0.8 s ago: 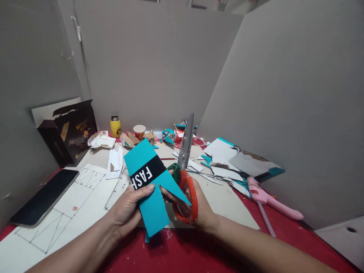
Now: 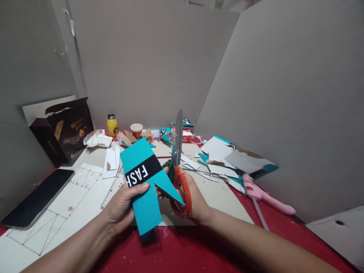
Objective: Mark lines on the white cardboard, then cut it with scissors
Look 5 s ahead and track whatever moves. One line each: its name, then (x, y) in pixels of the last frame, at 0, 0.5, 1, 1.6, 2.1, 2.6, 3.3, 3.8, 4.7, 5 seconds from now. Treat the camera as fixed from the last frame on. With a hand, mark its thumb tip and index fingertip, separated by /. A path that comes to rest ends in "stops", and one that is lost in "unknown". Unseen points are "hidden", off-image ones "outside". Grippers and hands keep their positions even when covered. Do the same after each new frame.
teal and white cardboard piece with marked lines: (144, 179) (135, 169) (156, 185) (158, 168) (141, 159) (141, 156) (122, 147) (83, 134) (83, 138) (85, 138)
scissors with orange and green handles: (177, 165) (175, 158) (175, 162) (191, 145) (180, 154) (176, 156) (178, 158) (163, 171) (154, 192) (153, 192)
left hand: (152, 184)/(155, 170) (144, 176)/(144, 166) (154, 190)/(159, 193) (144, 166)/(153, 177) (149, 173)/(147, 170) (147, 176)/(146, 174) (142, 170)/(138, 168) (114, 152)/(110, 152) (118, 155)/(117, 152) (120, 157)/(119, 157)
right hand: (160, 190)/(167, 179) (159, 173)/(166, 170) (160, 172)/(155, 169) (169, 158)/(178, 157) (162, 166)/(169, 166) (160, 171)/(168, 169) (162, 169)/(168, 170) (158, 180)/(159, 184) (149, 208)/(158, 208) (148, 207)/(155, 208)

